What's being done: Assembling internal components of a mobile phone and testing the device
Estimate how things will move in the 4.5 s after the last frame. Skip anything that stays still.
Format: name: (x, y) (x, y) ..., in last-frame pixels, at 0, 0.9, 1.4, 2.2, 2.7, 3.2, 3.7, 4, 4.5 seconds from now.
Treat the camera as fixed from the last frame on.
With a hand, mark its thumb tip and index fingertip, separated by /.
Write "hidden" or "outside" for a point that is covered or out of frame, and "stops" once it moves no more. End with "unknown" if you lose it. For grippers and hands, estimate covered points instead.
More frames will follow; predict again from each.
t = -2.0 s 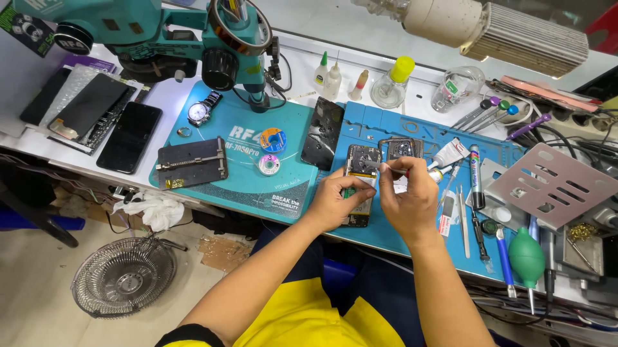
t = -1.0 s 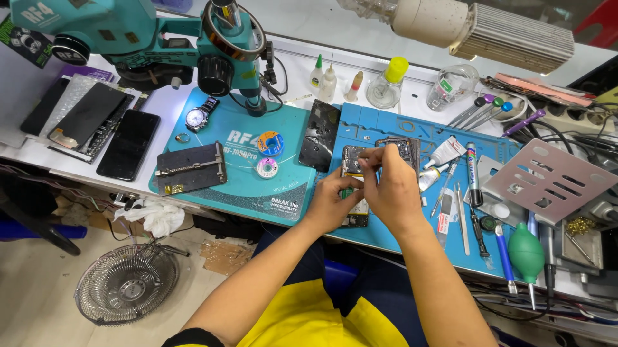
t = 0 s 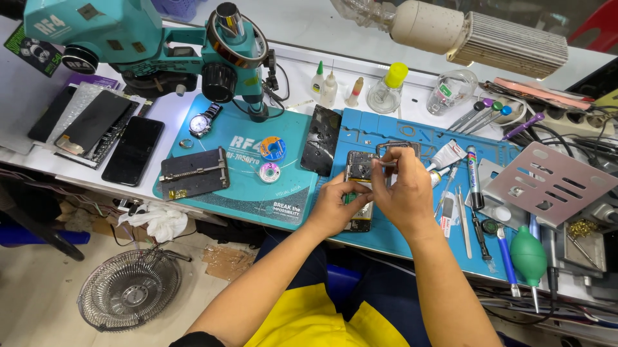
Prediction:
opened phone body with exposed battery: (359, 191) (357, 190) (359, 191) (378, 193) (424, 184) (373, 191) (375, 199) stops
precision screwdriver with red cap: (388, 164) (410, 172) (418, 173) (456, 205) stops
black motherboard cover with camera cutout: (360, 165) (357, 162) (359, 164) (376, 161) (431, 155) (373, 164) (377, 174) (381, 172) (382, 171)
left hand: (371, 193)/(372, 192) (356, 175)/(365, 183) (360, 181)/(362, 187) (376, 183)/(381, 191) (377, 190)/(375, 180) (361, 182)/(364, 168) (364, 187)/(368, 178) (369, 185)/(372, 177) (370, 184)/(374, 176)
right hand: (375, 162)/(384, 162) (412, 165)/(427, 164) (421, 168)/(431, 153) (398, 205)/(387, 201) (441, 203)/(431, 198) (390, 206)/(383, 203) (411, 196)/(407, 188) (413, 195)/(409, 188) (418, 196)/(415, 187)

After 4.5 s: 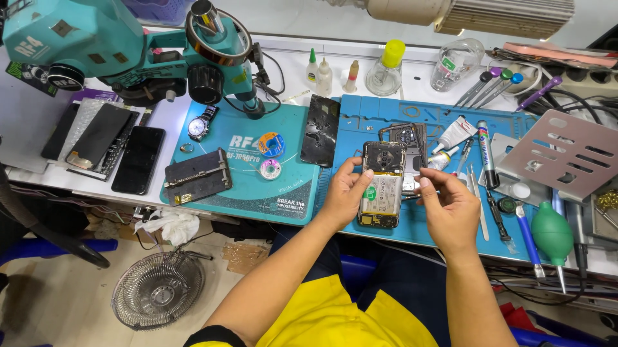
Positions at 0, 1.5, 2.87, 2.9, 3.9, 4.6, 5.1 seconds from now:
opened phone body with exposed battery: (381, 185) (364, 170) (367, 173) stops
precision screwdriver with red cap: (456, 176) (480, 177) (419, 168) stops
black motherboard cover with camera cutout: (384, 157) (365, 141) (370, 143) stops
left hand: (373, 172)/(377, 163) (327, 152)/(363, 141) (335, 155)/(365, 140) (336, 155)/(365, 140) (339, 155)/(367, 140) stops
right hand: (425, 179)/(421, 171) (463, 181)/(509, 149) (416, 170)/(429, 175) stops

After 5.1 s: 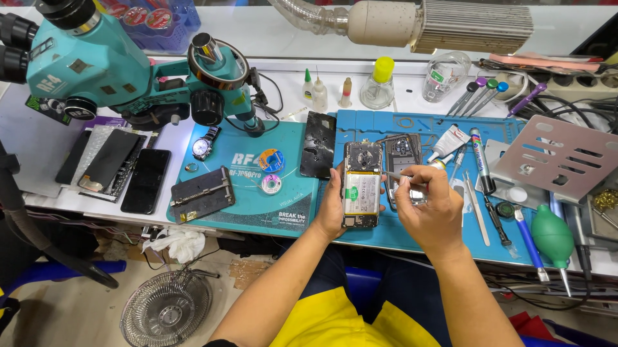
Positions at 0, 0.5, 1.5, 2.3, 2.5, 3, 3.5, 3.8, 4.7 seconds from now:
opened phone body with exposed battery: (362, 185) (363, 187) (361, 186) (363, 186) (363, 185) (364, 183) (371, 190) (377, 197) (378, 198)
precision screwdriver with red cap: (402, 176) (409, 176) (412, 176) (415, 175) (421, 176) (435, 176) (411, 182) (423, 173) (418, 173)
black motherboard cover with camera cutout: (363, 157) (364, 159) (362, 157) (364, 158) (364, 157) (360, 156) (371, 163) (382, 171) (383, 172)
left hand: (335, 168)/(361, 153) (338, 170)/(361, 156) (339, 170)/(359, 156) (341, 169)/(362, 157) (341, 170)/(361, 157) (343, 174)/(346, 157) (374, 186)/(374, 187) (384, 194)/(382, 194) (386, 197)/(384, 197)
right hand: (406, 177)/(416, 185) (398, 178)/(407, 175) (399, 178)/(416, 179) (413, 179)/(421, 176) (408, 170)/(423, 176) (426, 169)/(438, 174) (417, 174)/(428, 181) (414, 162)/(424, 172) (410, 161)/(419, 170)

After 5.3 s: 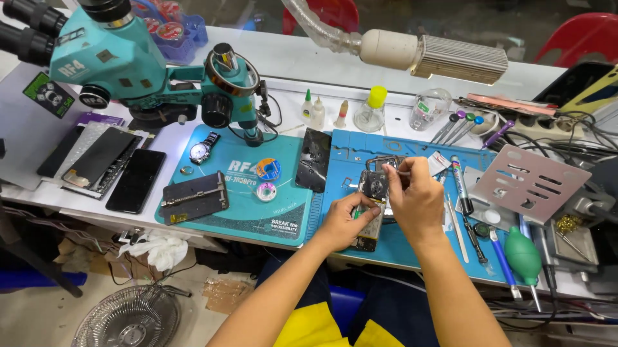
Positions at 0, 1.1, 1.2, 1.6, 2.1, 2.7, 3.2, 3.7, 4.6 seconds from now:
opened phone body with exposed battery: (368, 211) (370, 215) (368, 214) (365, 212) (364, 211) (357, 205) stops
precision screwdriver with red cap: (398, 173) (449, 226) (466, 236) (474, 231) (438, 240) stops
black motherboard cover with camera cutout: (374, 185) (376, 189) (375, 187) (369, 185) (368, 184) (357, 179) (362, 183) (367, 183) (361, 182)
left hand: (378, 210)/(375, 210) (377, 209)/(375, 210) (374, 206)/(373, 209) (371, 205)/(371, 207) (369, 198)/(372, 206) (345, 199)/(337, 167) (350, 199)/(354, 180) (355, 196)/(359, 177) (359, 199)/(351, 178)
right hand: (386, 166)/(401, 174) (402, 182)/(408, 180) (416, 183)/(419, 183) (451, 213)/(458, 187) (370, 209)/(371, 202) (379, 205)/(380, 202) (389, 196)/(386, 193) (399, 188)/(395, 181) (430, 245)/(441, 256)

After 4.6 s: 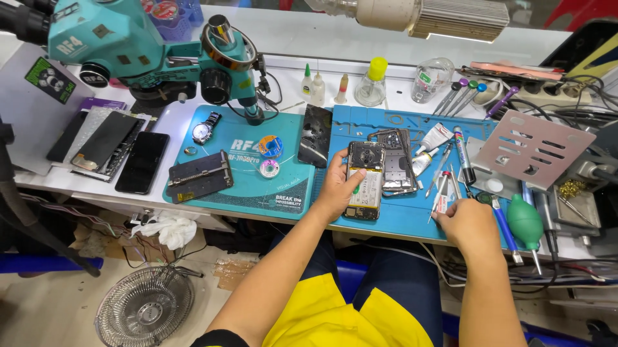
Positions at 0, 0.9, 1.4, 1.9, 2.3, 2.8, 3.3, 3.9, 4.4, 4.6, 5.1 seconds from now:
flat metal pry tool with red and white label: (443, 200) (437, 168) (423, 165) (419, 162) (425, 159) (421, 152) (422, 153) (418, 161) (423, 156) stops
black motherboard cover with camera cutout: (366, 155) (365, 155) (366, 156) (370, 157) (374, 160) (378, 162) stops
left hand: (364, 171)/(356, 152) (369, 175)/(354, 150) (372, 175)/(358, 151) (376, 176)/(365, 148) (378, 177)/(360, 132) (380, 180)/(367, 138) (381, 181)/(363, 134) (380, 179)/(356, 132) (381, 182)/(359, 134) (379, 176)/(359, 131) (389, 185)/(359, 134)
right hand: (435, 215)/(446, 225) (432, 185)/(470, 151) (397, 159)/(410, 160) (393, 161)/(401, 159) (397, 160)/(405, 154) (397, 159)/(396, 157) (394, 159)/(395, 159) (388, 161)/(390, 159) (393, 160)/(394, 159) stops

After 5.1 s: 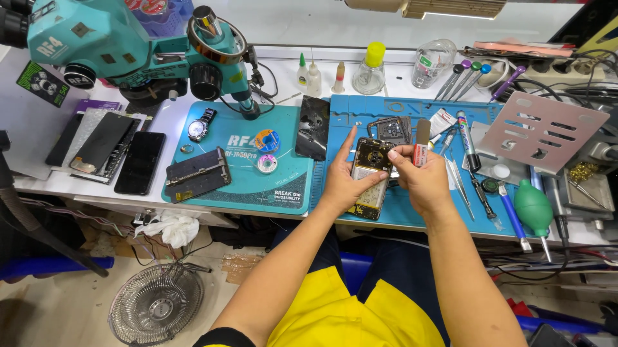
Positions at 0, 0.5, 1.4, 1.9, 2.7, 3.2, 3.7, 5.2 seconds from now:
opened phone body with exposed battery: (371, 179) (373, 179) (370, 181) (370, 180) (371, 181) (369, 171) (357, 162) (354, 164)
flat metal pry tool with red and white label: (421, 147) (425, 145) (416, 173) (415, 159) (409, 161) (430, 148) (410, 162) (399, 165)
black motherboard cover with camera cutout: (375, 154) (379, 155) (370, 174) (375, 162) (376, 156) (368, 148) (351, 140) (349, 141)
left hand: (386, 177)/(354, 126) (386, 185)/(355, 129) (382, 187)/(350, 129) (387, 184)/(351, 127) (369, 157)/(366, 131) (361, 155)/(355, 130) (356, 154)/(341, 134) (367, 161)/(346, 138)
right hand: (388, 152)/(391, 153) (394, 149)/(395, 152) (394, 184)/(390, 176) (392, 167)/(392, 160) (387, 173)/(392, 167) (422, 156)/(406, 160) (395, 161)/(398, 158) (377, 164)/(384, 163)

